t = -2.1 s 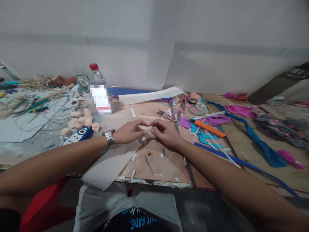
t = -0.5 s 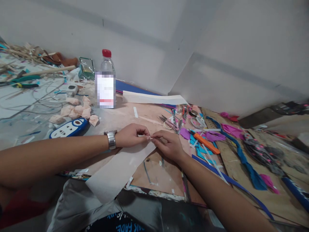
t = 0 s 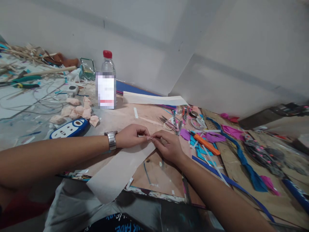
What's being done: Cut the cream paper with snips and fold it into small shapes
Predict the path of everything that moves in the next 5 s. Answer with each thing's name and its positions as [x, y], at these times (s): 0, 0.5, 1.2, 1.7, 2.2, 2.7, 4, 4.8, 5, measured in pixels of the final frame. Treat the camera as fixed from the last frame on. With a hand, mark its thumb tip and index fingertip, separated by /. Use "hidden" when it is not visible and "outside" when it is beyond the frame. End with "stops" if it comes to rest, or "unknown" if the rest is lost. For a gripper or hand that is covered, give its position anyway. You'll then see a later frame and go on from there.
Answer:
left hand: [152, 138]/[148, 141] [153, 139]/[149, 141] [153, 140]/[149, 142] [152, 141]/[150, 142] [152, 140]/[150, 142] [152, 140]/[147, 144] [151, 141]/[147, 143] [153, 144]/[140, 143] [153, 142]/[139, 143]

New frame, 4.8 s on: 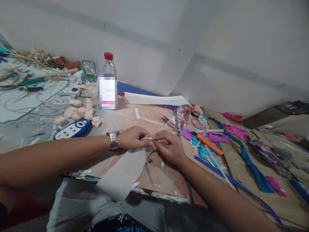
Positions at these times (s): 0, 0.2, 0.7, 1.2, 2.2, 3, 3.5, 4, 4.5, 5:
left hand: [155, 144]/[142, 143] [155, 142]/[141, 143] [154, 139]/[142, 142] [153, 140]/[143, 141] [152, 144]/[150, 143] stops

